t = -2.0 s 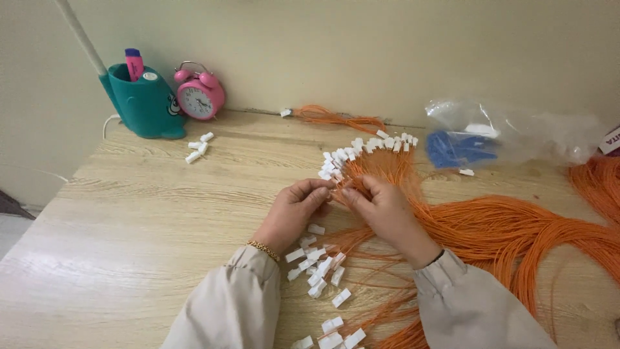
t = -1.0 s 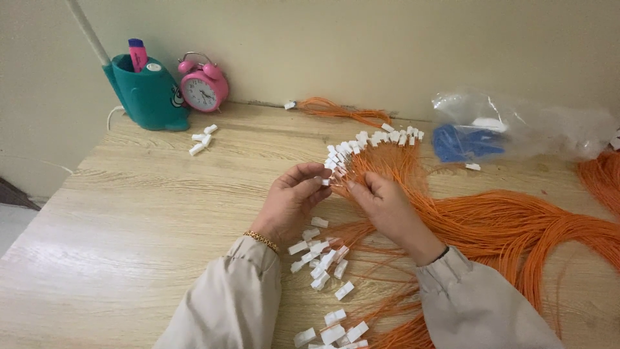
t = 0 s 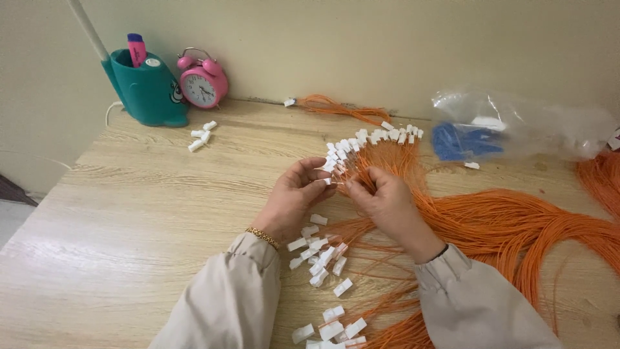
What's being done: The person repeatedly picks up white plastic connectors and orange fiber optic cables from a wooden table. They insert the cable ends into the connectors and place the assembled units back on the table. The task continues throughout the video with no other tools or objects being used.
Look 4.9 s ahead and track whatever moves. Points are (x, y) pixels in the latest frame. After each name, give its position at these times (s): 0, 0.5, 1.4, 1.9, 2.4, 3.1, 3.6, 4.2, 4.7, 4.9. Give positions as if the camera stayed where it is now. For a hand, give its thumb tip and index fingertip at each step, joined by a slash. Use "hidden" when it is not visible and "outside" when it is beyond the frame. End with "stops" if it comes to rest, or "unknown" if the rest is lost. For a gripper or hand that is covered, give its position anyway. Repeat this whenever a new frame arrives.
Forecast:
white plastic connector: (327, 180) (330, 182) (338, 186) (339, 187) (338, 168) hidden hidden hidden hidden hidden
white plastic connector: (319, 219) (319, 219) (319, 219) (319, 219) (319, 219) (319, 219) (319, 219) (321, 217) (327, 184) (329, 186)
left hand: (325, 184)/(325, 160) (327, 186)/(326, 161) (335, 189)/(331, 170) (338, 189)/(335, 171) (332, 176)/(327, 161) (326, 170)/(329, 175) (336, 181)/(330, 175) (319, 222)/(324, 211) (324, 191)/(328, 178) (331, 193)/(332, 180)
right hand: (349, 186)/(351, 192) (350, 188)/(352, 190) (347, 188)/(349, 195) (349, 186)/(350, 196) (356, 175)/(356, 191) (351, 175)/(350, 189) (357, 177)/(358, 177) (360, 171)/(364, 193) (358, 184)/(367, 203) (353, 185)/(365, 205)

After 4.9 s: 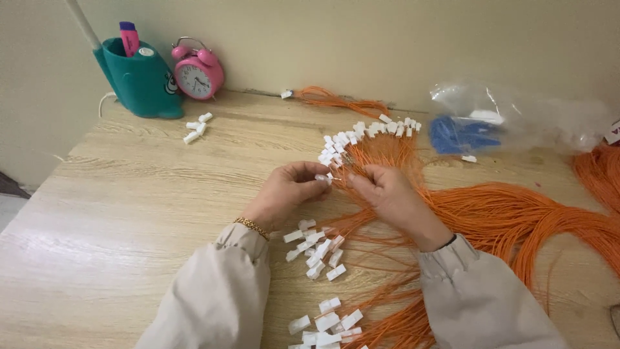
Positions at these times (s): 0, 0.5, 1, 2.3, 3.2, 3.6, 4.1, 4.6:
right hand: (351, 178)/(362, 198) (340, 182)/(342, 182) (353, 180)/(358, 192) (350, 185)/(348, 183) (354, 178)/(361, 192) (351, 177)/(365, 195) (346, 180)/(356, 196) (344, 181)/(351, 190)

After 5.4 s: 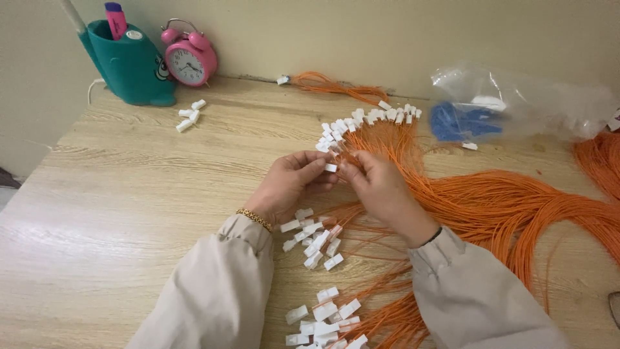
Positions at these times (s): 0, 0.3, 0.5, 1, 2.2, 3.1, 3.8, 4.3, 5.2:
bunch of orange cables: (352, 161) (344, 182) (329, 192) (327, 193) (339, 168) (345, 165) (351, 163) stops
white plastic connector: (304, 213) (304, 213) (304, 213) (306, 200) hidden hidden hidden (323, 170) (325, 169)
left hand: (325, 162)/(330, 159) (322, 172)/(323, 164) (315, 167)/(314, 155) (310, 164)/(313, 156) (329, 167)/(329, 166) (333, 169)/(332, 166) (324, 165)/(326, 168) (318, 162)/(325, 158) (319, 163)/(325, 160)
right hand: (344, 164)/(343, 170) (334, 182)/(327, 182) (330, 205)/(326, 201) (328, 208)/(338, 206) (342, 170)/(341, 181) (337, 171)/(337, 171) (340, 173)/(342, 167) (346, 173)/(348, 179) (345, 174)/(348, 183)

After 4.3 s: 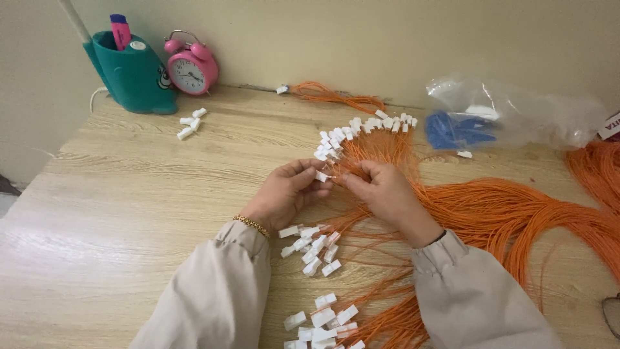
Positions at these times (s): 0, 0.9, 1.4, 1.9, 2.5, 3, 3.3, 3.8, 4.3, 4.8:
bunch of orange cables: (353, 170) (350, 170) (349, 171) (359, 163) (340, 177) (346, 168) (345, 170) (351, 166) stops
white plastic connector: (288, 232) (288, 232) (288, 232) (288, 232) (288, 232) (288, 232) (288, 232) (288, 232) (288, 232) (289, 212)
left hand: (316, 169)/(323, 165) (317, 170)/(323, 167) (320, 172)/(325, 169) (312, 170)/(314, 163) (331, 173)/(329, 169) (327, 170)/(326, 171) (328, 174)/(329, 178) (327, 171)/(328, 175) (310, 206)/(313, 185) (289, 217)/(291, 207)
right hand: (343, 180)/(345, 186) (342, 181)/(345, 190) (341, 181)/(340, 185) (350, 164)/(355, 183) (334, 184)/(337, 196) (342, 172)/(343, 179) (338, 179)/(340, 179) (347, 161)/(347, 174) (344, 174)/(345, 177) (346, 174)/(350, 180)

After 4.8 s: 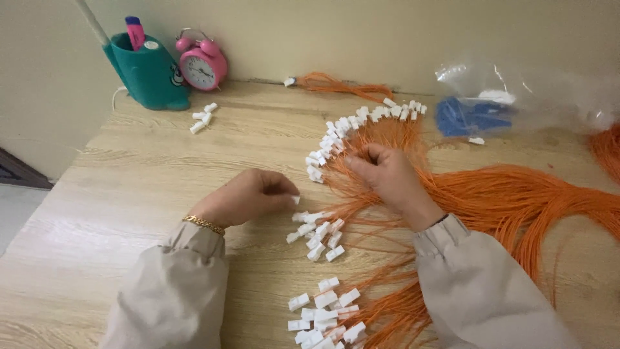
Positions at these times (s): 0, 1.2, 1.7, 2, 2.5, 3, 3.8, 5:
white plastic connector: (294, 200) (320, 160) (321, 159) (323, 161) (325, 161) (324, 160) (325, 160) (332, 165)
left hand: (295, 205)/(297, 195) (317, 162)/(323, 150) (315, 158)/(318, 145) (318, 160)/(320, 147) (318, 160)/(319, 149) (317, 158)/(319, 149) (318, 158)/(319, 150) (328, 161)/(329, 155)
right hand: (350, 162)/(354, 167) (346, 161)/(350, 170) (346, 165)/(347, 169) (345, 164)/(347, 166) (346, 166)/(346, 166) (344, 165)/(346, 162) (346, 166)/(346, 162) (338, 170)/(341, 167)

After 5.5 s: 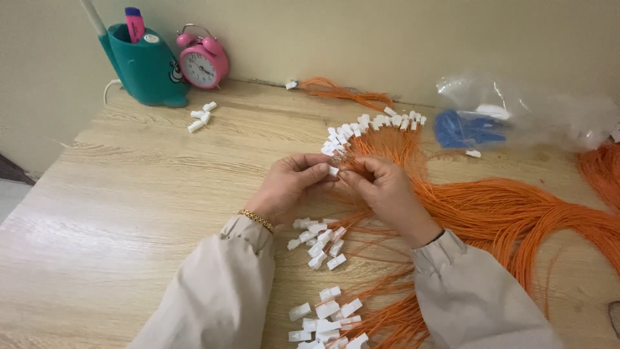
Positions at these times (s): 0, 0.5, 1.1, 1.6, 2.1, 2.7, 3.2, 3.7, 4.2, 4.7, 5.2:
white plastic connector: (333, 171) (338, 155) hidden hidden hidden hidden hidden hidden hidden hidden hidden
white plastic connector: (301, 223) (301, 223) (301, 223) (301, 223) (303, 223) (306, 192) (320, 172) (321, 167) (324, 168) stops
left hand: (327, 167)/(330, 162) (333, 155)/(327, 144) (332, 156)/(336, 160) (332, 158)/(331, 163) (292, 228)/(299, 212) (294, 197)/(303, 188) (315, 168)/(316, 161) (314, 164)/(321, 156) (318, 163)/(325, 156) stops
right hand: (343, 177)/(342, 177) (351, 166)/(345, 170) (351, 160)/(349, 173) (344, 172)/(347, 169) (351, 163)/(351, 170) (348, 168)/(347, 176) (343, 176)/(343, 176) (348, 172)/(346, 175) (349, 171)/(349, 171) (351, 172)/(350, 166) (345, 173)/(347, 166)

